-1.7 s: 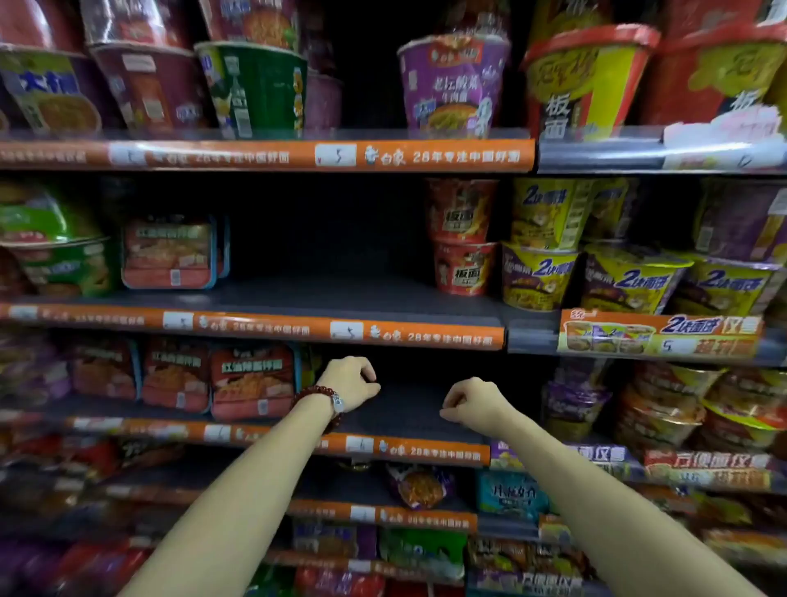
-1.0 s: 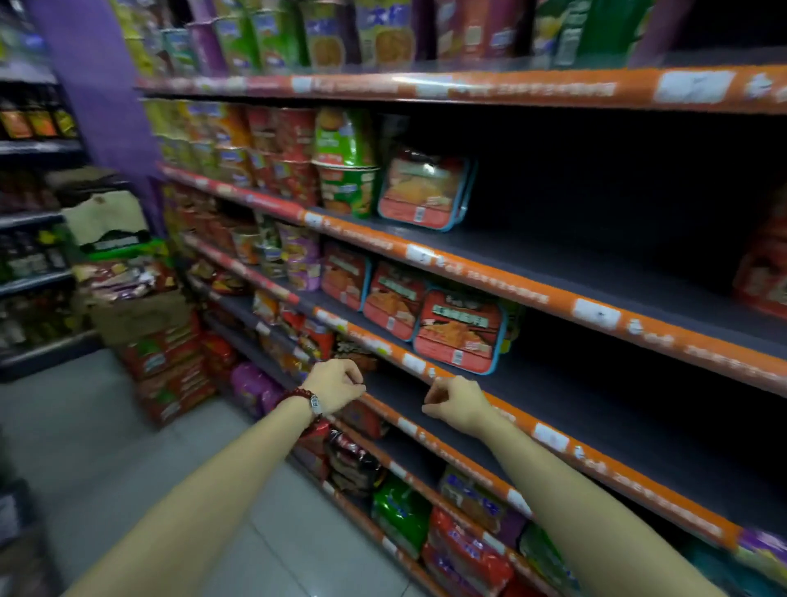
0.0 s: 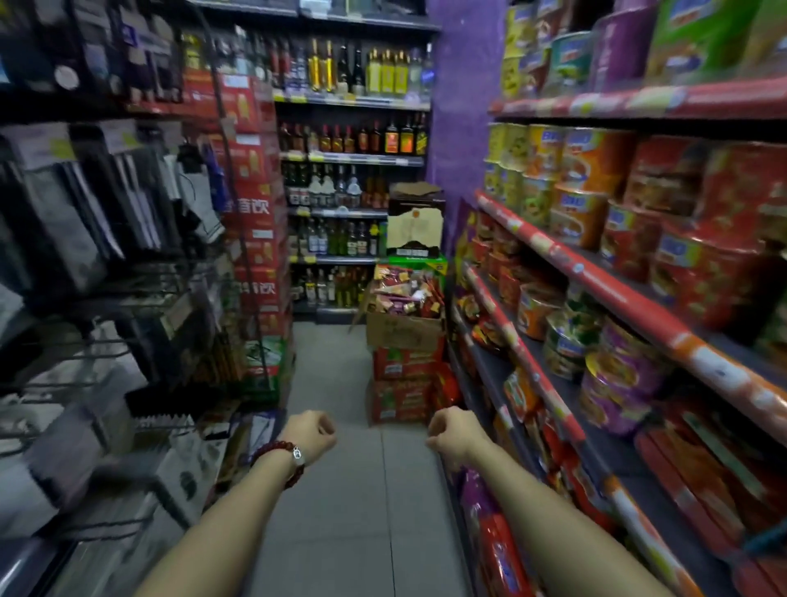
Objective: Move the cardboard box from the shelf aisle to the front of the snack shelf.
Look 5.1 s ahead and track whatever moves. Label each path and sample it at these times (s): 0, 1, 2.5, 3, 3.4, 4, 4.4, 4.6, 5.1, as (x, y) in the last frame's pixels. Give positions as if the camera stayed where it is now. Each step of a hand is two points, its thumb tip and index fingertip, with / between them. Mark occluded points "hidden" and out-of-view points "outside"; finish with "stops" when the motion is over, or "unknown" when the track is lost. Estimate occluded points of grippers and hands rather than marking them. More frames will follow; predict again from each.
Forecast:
open cardboard box: (405, 313) (405, 313) (406, 304) (404, 302) (402, 287) (387, 293) (392, 312) (389, 327) (386, 371)
left hand: (335, 435)/(334, 436) (360, 297)/(358, 299) (381, 294)/(375, 304) (371, 292)/(371, 298) (366, 275)/(368, 280) (359, 274)/(363, 279) (365, 289)/(371, 294) (365, 300)/(371, 304) (374, 329)/(384, 333)
right hand: (426, 441)/(430, 437) (415, 306)/(417, 310) (427, 308)/(437, 312) (433, 300)/(439, 306) (430, 286)/(437, 293) (413, 301)/(416, 308) (407, 328)/(413, 337) (398, 347)/(402, 358) (369, 401)/(371, 412)

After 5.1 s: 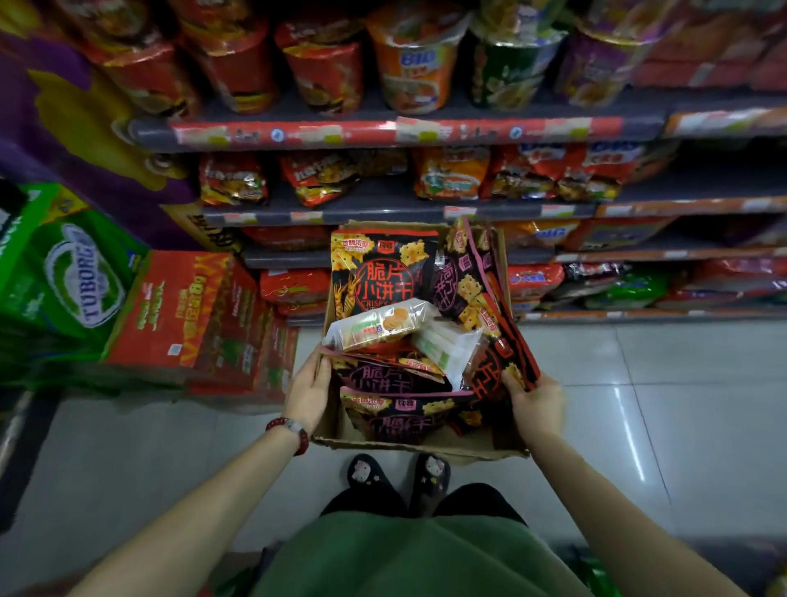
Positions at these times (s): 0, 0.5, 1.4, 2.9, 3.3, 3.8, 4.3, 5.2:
open cardboard box: (422, 345) (530, 341) (747, 411) outside outside outside outside outside
left hand: (327, 358)/(324, 342) (445, 307)/(448, 300) (685, 327)/(692, 329) outside outside outside outside outside
right hand: (506, 373)/(510, 373) (598, 412)/(598, 419) (761, 521)/(751, 533) outside outside outside outside outside

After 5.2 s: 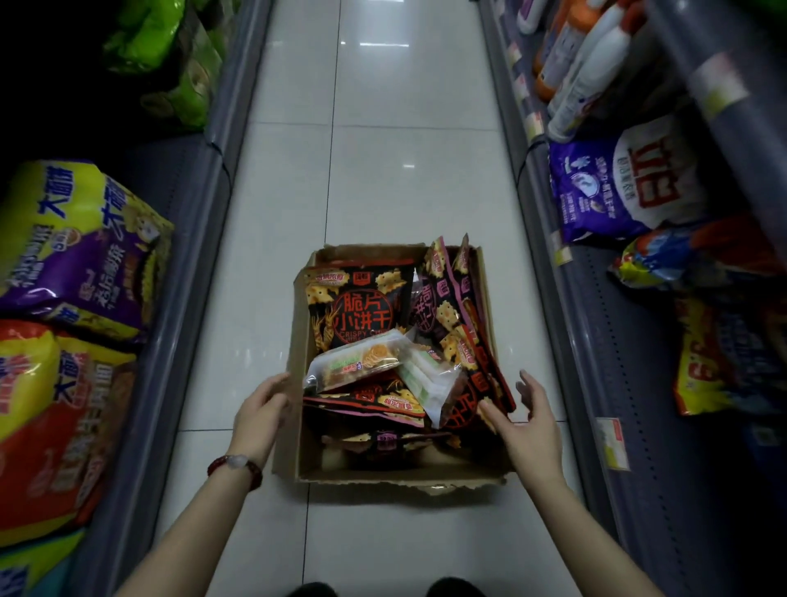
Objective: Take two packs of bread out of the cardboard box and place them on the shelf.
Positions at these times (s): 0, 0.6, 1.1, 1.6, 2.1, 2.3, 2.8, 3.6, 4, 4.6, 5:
clear-wrapped bread pack: (358, 361) (373, 355) (334, 305) hidden hidden hidden hidden hidden hidden hidden hidden
clear-wrapped bread pack: (432, 380) (428, 371) (412, 327) hidden hidden hidden hidden hidden hidden hidden hidden
left hand: (286, 394)/(298, 372) (381, 385)/(367, 330) (347, 330)/(331, 313) unknown
right hand: (482, 401)/(516, 369) (416, 380)/(456, 346) (415, 359)/(431, 319) unknown

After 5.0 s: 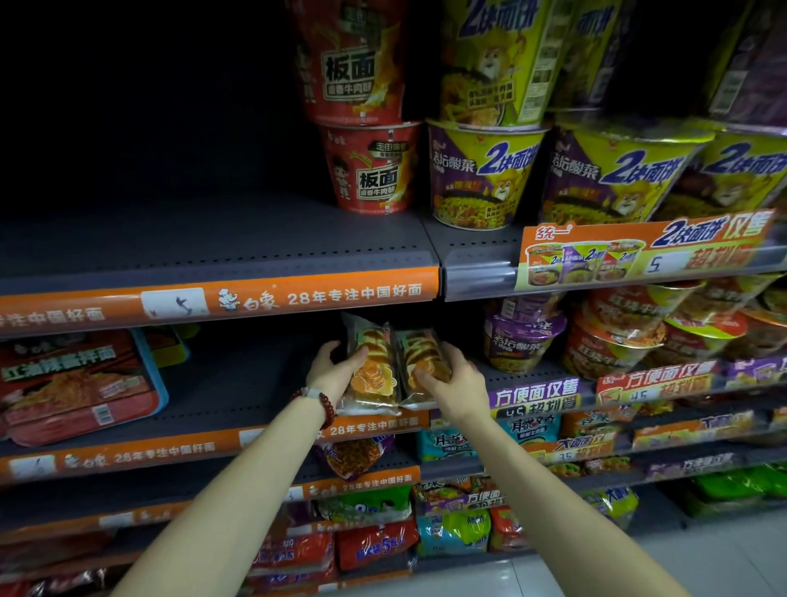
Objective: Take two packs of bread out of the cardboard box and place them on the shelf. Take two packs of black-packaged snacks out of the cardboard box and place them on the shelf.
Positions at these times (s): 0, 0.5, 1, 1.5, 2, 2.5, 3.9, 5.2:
clear-wrapped bread pack: (371, 366) (391, 358) (397, 358) (399, 361) (398, 361) (404, 365) stops
clear-wrapped bread pack: (422, 364) (441, 352) (443, 353) (446, 355) stops
left hand: (371, 344)/(343, 341) (394, 356)/(380, 339) (388, 355)/(374, 354) (394, 363)/(381, 361) (395, 366)/(373, 363) (397, 381)/(395, 374) outside outside
right hand: (418, 370)/(440, 344) (439, 363)/(457, 339) (439, 365)/(458, 341) (441, 367)/(462, 340) (442, 371)/(462, 344) (466, 386)/(471, 368) outside outside

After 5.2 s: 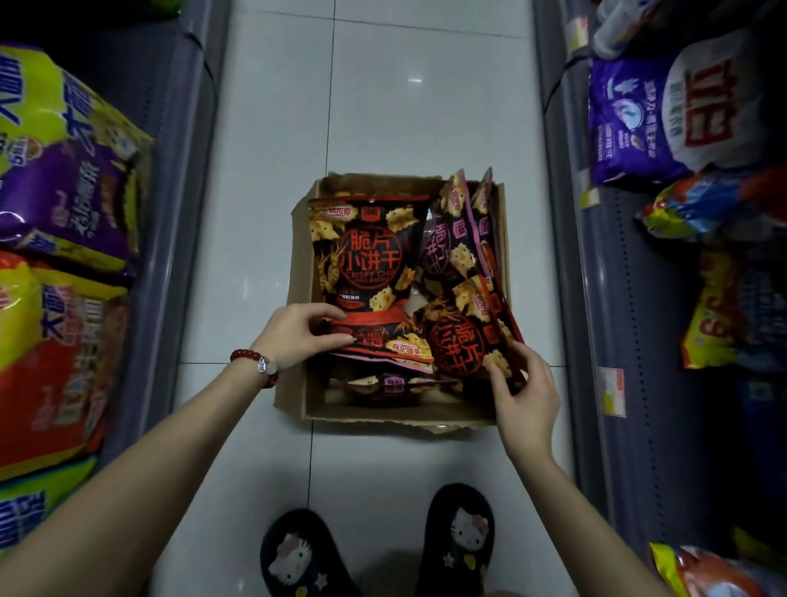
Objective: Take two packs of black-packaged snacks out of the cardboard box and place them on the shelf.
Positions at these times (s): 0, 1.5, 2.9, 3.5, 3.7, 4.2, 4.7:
black and red snack bag: (465, 337) (455, 353) hidden hidden hidden hidden hidden
left hand: (353, 338)/(349, 319) (356, 311)/(357, 302) unknown
right hand: (493, 364)/(510, 343) (484, 336)/(486, 331) unknown

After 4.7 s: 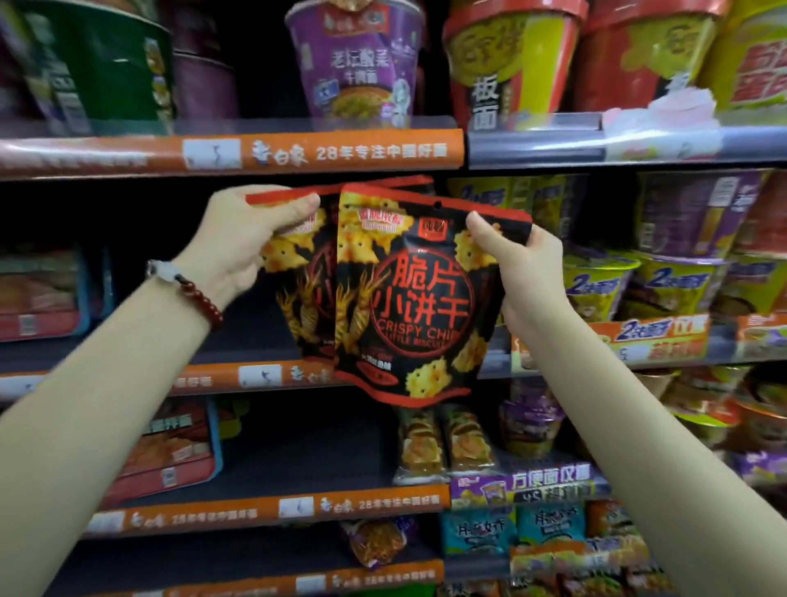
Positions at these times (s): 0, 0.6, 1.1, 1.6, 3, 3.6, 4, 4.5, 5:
black and red snack bag: (322, 277) (288, 266) (264, 254) (252, 274) (271, 263) (221, 259) hidden hidden hidden
black and red snack bag: (422, 297) (351, 305) (337, 268) (317, 269) (309, 270) (278, 271) (257, 268) (264, 268) (274, 270)
left hand: (321, 202)/(312, 199) (301, 265)/(295, 237) (267, 228)/(271, 219) (271, 284)/(268, 259) (267, 294)/(265, 282) (202, 363)/(223, 332) (214, 381)/(227, 349) (218, 383)/(229, 352) (368, 381)/(376, 361)
right hand: (467, 217)/(469, 224) (406, 238)/(417, 240) (378, 195)/(390, 194) (348, 271)/(383, 231) (362, 310)/(366, 282) (330, 309)/(336, 280) (301, 302)/(313, 276) (311, 306)/(342, 276) (415, 372)/(418, 347)

